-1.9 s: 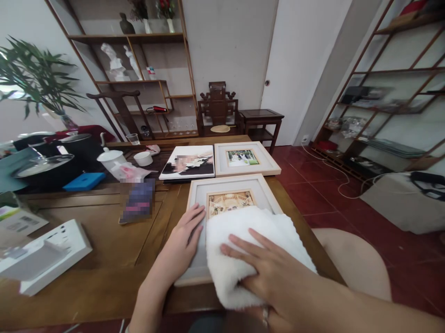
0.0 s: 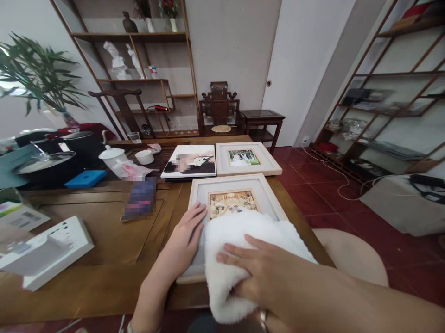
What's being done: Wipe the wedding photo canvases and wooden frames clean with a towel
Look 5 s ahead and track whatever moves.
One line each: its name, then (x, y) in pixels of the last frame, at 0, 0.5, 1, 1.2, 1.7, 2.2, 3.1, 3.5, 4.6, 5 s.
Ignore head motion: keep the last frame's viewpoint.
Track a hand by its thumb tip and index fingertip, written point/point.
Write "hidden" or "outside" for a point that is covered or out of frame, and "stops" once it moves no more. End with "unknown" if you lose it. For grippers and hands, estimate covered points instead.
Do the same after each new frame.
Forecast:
white folded towel: (252, 257) (247, 182) (238, 234) (267, 228) (272, 185) (291, 226) (236, 185) (270, 175) (260, 191) (259, 211)
left hand: (203, 223)/(212, 211) (203, 222)/(205, 203) (200, 219)/(195, 197) (204, 222)/(204, 206) (206, 224)/(208, 210) stops
right hand: (247, 310)/(230, 296) (240, 203)/(224, 194) (231, 276)/(223, 270) (272, 268)/(254, 270) (271, 206)/(257, 201) (286, 258)/(270, 255) (238, 207)/(225, 207) (281, 190)/(267, 188) (248, 211)/(238, 202) (244, 238)/(238, 236)

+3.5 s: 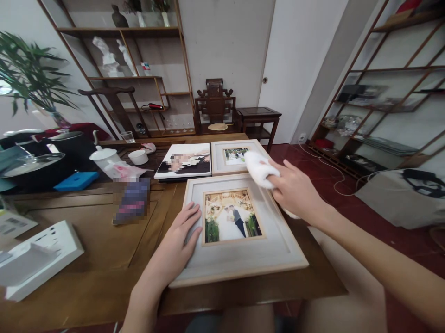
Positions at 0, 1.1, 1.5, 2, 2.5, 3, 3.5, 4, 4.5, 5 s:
white folded towel: (266, 174) (255, 190) (254, 210) (248, 203) (248, 222) (247, 188) (246, 229) (239, 189) (225, 211) (254, 195)
left hand: (202, 225)/(205, 212) (202, 226)/(205, 213) (202, 226)/(204, 213) (201, 227)/(204, 213) (201, 227)/(203, 213) (200, 226)/(205, 213) (198, 225)/(206, 213) (199, 225)/(203, 204) (192, 220)/(191, 198) (200, 225)/(204, 212)
right hand: (277, 189)/(263, 187) (244, 210)/(234, 202) (240, 239)/(234, 237) (235, 228)/(225, 220) (231, 257)/(228, 255) (235, 212)/(223, 203) (229, 271)/(222, 261) (223, 204)/(212, 197) (212, 246)/(206, 243) (244, 217)/(231, 212)

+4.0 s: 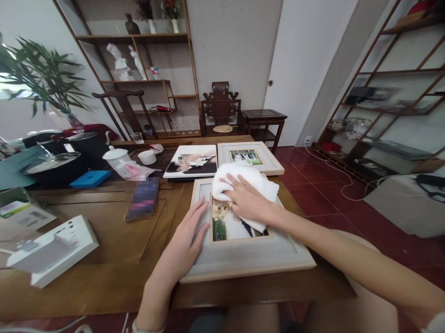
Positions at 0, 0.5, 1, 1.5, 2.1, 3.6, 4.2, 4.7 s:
white folded towel: (244, 190) (230, 212) (259, 196) (246, 212) (280, 193) (276, 232) stops
light wooden frame with wedding photo: (239, 217) (239, 217) (239, 217) (239, 217) (239, 217) hidden (247, 150) (246, 152)
left hand: (207, 223)/(211, 203) (201, 218)/(199, 197) (208, 223)/(212, 211) (206, 223)/(212, 212) (203, 221)/(198, 202) unknown
right hand: (230, 204)/(218, 197) (220, 244)/(214, 241) (250, 217)/(238, 212) (235, 245)/(225, 241) (284, 208)/(272, 206) (322, 152)/(294, 156) (273, 155)/(274, 152) (274, 159)/(275, 155)

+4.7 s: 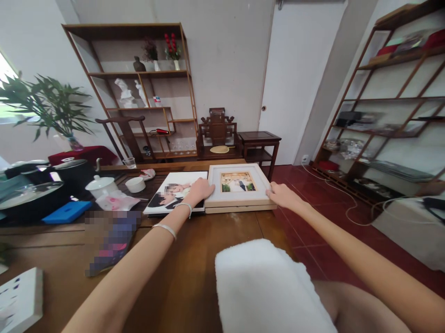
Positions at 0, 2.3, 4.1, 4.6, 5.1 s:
white wedding portrait canvas: (177, 191) (177, 191) (178, 188) (152, 214) (97, 269)

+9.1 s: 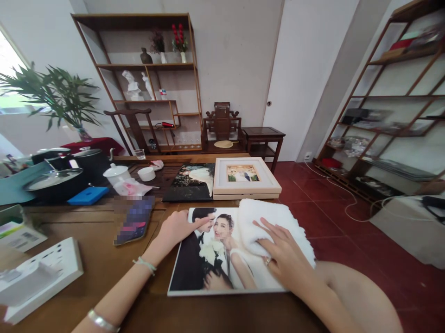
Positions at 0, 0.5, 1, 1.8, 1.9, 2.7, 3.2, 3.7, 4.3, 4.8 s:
white folded towel: (275, 236) (275, 236) (271, 228) (267, 234) (269, 264) (264, 234) (257, 236) (256, 274) (244, 222) (240, 246)
left hand: (210, 218)/(192, 225) (209, 232)/(208, 214) (207, 242)/(204, 221) (202, 241)/(205, 222) (202, 241)/(205, 222) (201, 242)/(204, 222) (202, 243)/(205, 222) (202, 242)/(204, 222) (202, 242)/(204, 222) (197, 239)/(204, 223)
right hand: (277, 258)/(257, 248) (274, 258)/(256, 250) (267, 249)/(254, 246) (260, 259)/(249, 260) (260, 287)/(245, 281) (259, 255)/(247, 256) (250, 259)/(238, 256) (240, 298)/(226, 287) (231, 242)/(224, 238) (229, 283)/(220, 278)

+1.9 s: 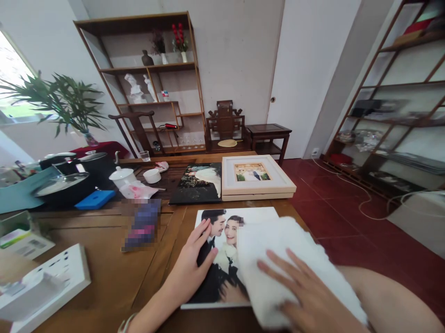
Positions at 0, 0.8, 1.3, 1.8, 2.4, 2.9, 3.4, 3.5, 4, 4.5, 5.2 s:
white folded towel: (292, 273) (283, 238) (275, 240) (278, 285) (259, 225) (257, 252) (252, 234) (254, 253) (252, 226) (260, 287) (233, 243)
left hand: (214, 247)/(216, 226) (213, 248)/(215, 226) (214, 249)/(215, 226) (214, 248)/(215, 225) (214, 248)/(214, 226) (208, 244)/(215, 227) (208, 244)/(216, 226) (208, 244)/(216, 225) (209, 244)/(216, 226) (208, 244)/(216, 225) (200, 236)/(208, 218)
right hand: (283, 300)/(265, 293) (279, 263)/(265, 263) (268, 267)/(255, 264) (262, 314)/(245, 300) (247, 248)/(237, 243) (247, 296)/(236, 289) (235, 260)/(228, 257) (237, 297)/(229, 290) (238, 250)/(230, 244) (237, 326)/(223, 302) (219, 282)/(214, 272)

